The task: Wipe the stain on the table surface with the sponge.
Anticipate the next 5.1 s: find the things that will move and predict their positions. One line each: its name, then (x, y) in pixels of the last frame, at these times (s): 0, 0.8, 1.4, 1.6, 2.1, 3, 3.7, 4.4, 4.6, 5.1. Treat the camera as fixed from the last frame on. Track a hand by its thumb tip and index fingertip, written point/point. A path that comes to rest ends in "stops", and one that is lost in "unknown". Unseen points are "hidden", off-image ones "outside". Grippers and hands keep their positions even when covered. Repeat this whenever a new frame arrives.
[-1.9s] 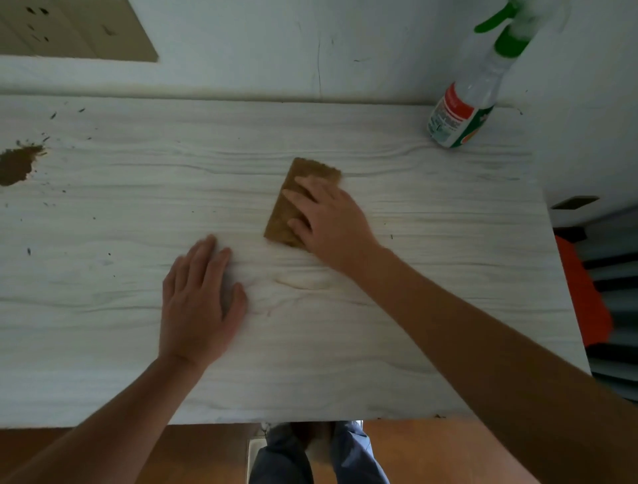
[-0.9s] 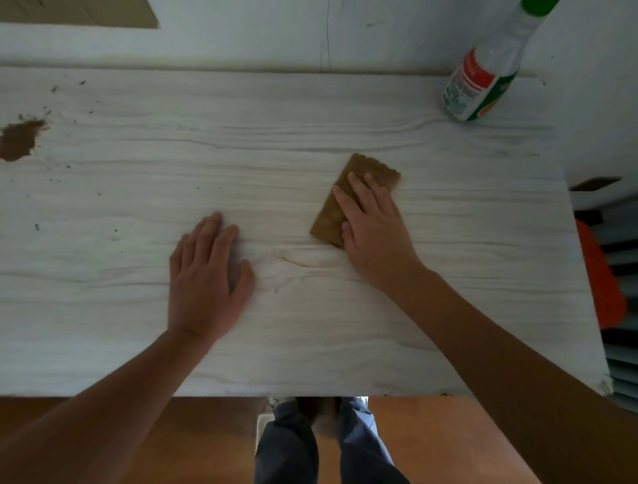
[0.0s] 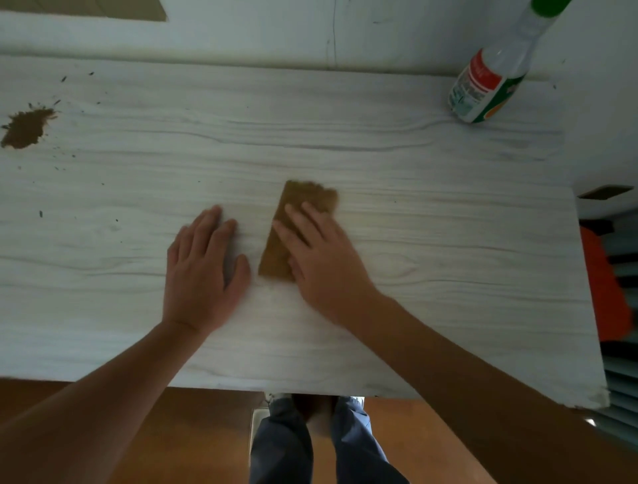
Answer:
brown rectangular sponge pad: (298, 232) (296, 283) (354, 336) (320, 352) (473, 377) (254, 370) (240, 326) (141, 245) (211, 264) (238, 165)
left hand: (241, 256)/(229, 222) (240, 256)/(228, 222) (240, 258)/(230, 225) (240, 258)/(232, 226) (239, 258)/(232, 228) (81, 303)/(83, 271) (76, 303)/(78, 272) (80, 300)/(81, 268) (81, 302)/(81, 269) (143, 266)/(123, 240)
right hand: (297, 261)/(285, 226) (293, 315)/(282, 275) (335, 357)/(350, 317) (312, 378)/(316, 334) (454, 388)/(472, 352) (237, 394)/(242, 351) (226, 340)/(237, 301) (130, 266)/(130, 231) (200, 285)/(204, 249) (225, 184)/(227, 153)

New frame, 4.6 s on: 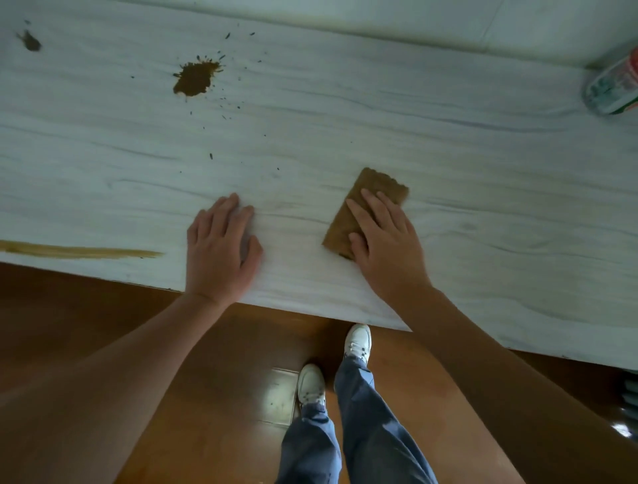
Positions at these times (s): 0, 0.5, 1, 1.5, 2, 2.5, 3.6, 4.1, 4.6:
brown rectangular sponge pad: (365, 216) (388, 131) (433, 105) (300, 121) (470, 80) (402, 67) (261, 56) (244, 49) (269, 70)
left hand: (251, 236)/(245, 209) (303, 211)/(281, 187) (300, 210)/(280, 188) (301, 212)/(279, 188) (301, 213)/(278, 189) (301, 213)/(279, 188) (134, 187)/(121, 161) stops
right hand: (355, 233)/(356, 203) (375, 147)/(376, 119) (423, 119)/(421, 97) (302, 141)/(285, 121) (462, 89)/(461, 68) (393, 78)/(391, 55) (256, 73)/(251, 51) (234, 65)/(232, 39) (256, 81)/(258, 56)

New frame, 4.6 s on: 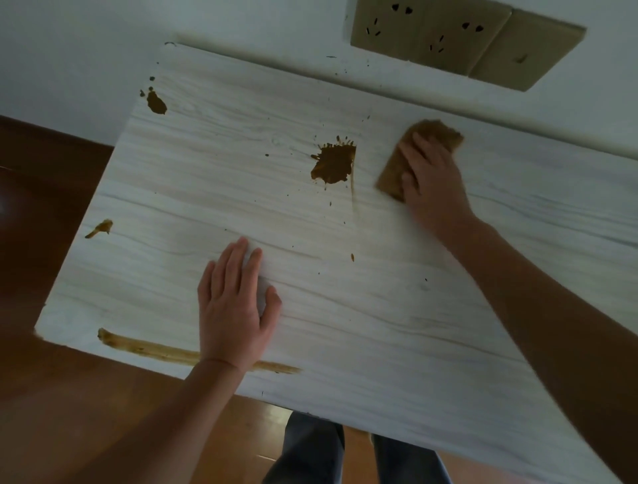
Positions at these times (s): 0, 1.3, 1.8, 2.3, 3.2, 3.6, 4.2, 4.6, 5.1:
brown rectangular sponge pad: (419, 163) (433, 195) (345, 224) (289, 185) (376, 267) (366, 178) (420, 190) (357, 273) (347, 210)
right hand: (403, 174)/(405, 143) (416, 205)/(423, 177) (342, 250)/(330, 217) (281, 208)/(277, 178) (371, 290)/(362, 256) (348, 194)/(354, 168) (399, 197)/(410, 170) (351, 298)/(344, 262) (334, 231)/(333, 201)

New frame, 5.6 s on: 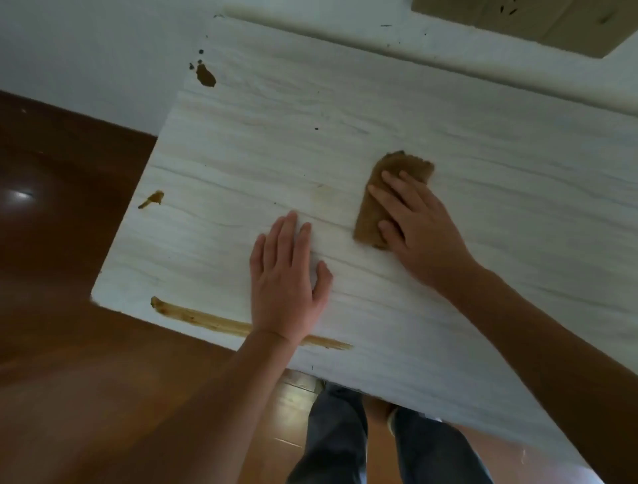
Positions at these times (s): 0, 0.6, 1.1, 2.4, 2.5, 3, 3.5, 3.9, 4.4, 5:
brown rectangular sponge pad: (393, 201) (368, 236) (330, 138) (374, 230) (447, 263) (408, 202) (519, 239) (512, 241) (521, 245) (556, 224)
left hand: (315, 259)/(300, 225) (302, 253)/(287, 222) (248, 221)/(233, 190) (248, 223)/(233, 192) (248, 223)/(232, 191) (320, 226)/(294, 195) (424, 287)/(400, 250) stops
right hand: (382, 222)/(375, 189) (367, 265)/(354, 230) (314, 155)/(318, 125) (368, 258)/(362, 221) (437, 291)/(433, 251) (397, 225)/(393, 193) (514, 264)/(499, 226) (519, 219)/(526, 187) (533, 216)/(538, 202) (545, 267)/(543, 252)

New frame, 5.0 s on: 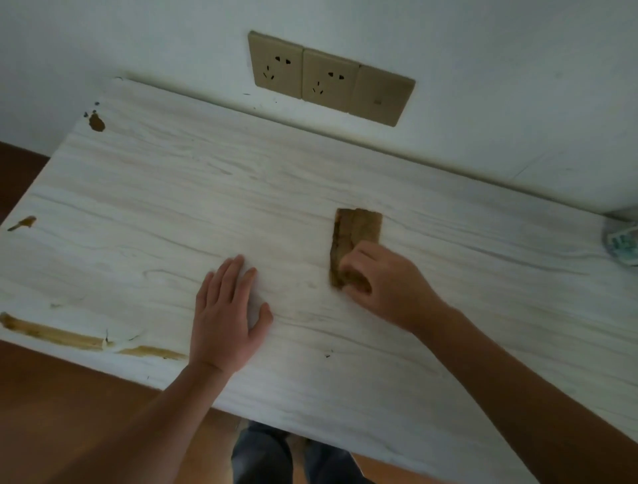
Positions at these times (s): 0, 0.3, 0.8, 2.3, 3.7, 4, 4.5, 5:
brown rectangular sponge pad: (355, 248) (353, 253) (339, 291) (343, 295) (196, 229) (125, 204) (215, 327) (149, 341)
left hand: (264, 304)/(250, 272) (262, 303)/(249, 271) (263, 304)/(248, 271) (262, 303)/(249, 270) (75, 241)/(78, 216) (80, 242)/(78, 214) (74, 241)/(76, 216) (58, 245)/(73, 222)
right hand: (349, 284)/(347, 271) (361, 260)/(356, 243) (344, 295)/(337, 269) (346, 307)/(344, 277) (191, 238)/(204, 212) (123, 214)/(129, 185) (211, 342)/(226, 305) (137, 356)/(166, 324)

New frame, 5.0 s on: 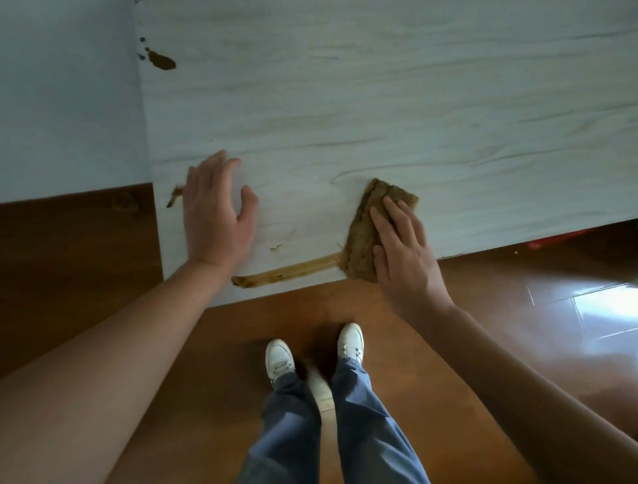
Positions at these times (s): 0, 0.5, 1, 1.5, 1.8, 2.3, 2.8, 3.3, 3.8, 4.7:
brown rectangular sponge pad: (378, 231) (276, 241) (268, 258) (241, 240) (194, 186) (221, 155) (258, 68) (153, 41) (167, 26) (218, 104)
left hand: (244, 184)/(234, 162) (189, 286)/(178, 259) (197, 295)/(185, 267) (201, 296)/(188, 265) (184, 291)/(172, 262) (159, 162)/(151, 132) (195, 152)/(186, 134) (205, 158)/(187, 135) (205, 156)/(186, 130) (185, 178)/(166, 159)
right hand: (381, 244)/(380, 212) (278, 255)/(273, 217) (261, 271)/(260, 235) (244, 261)/(241, 217) (188, 200)/(192, 157) (222, 169)/(222, 128) (254, 79)/(260, 45) (158, 53)/(144, 36) (160, 32)/(154, 13) (226, 117)/(205, 98)

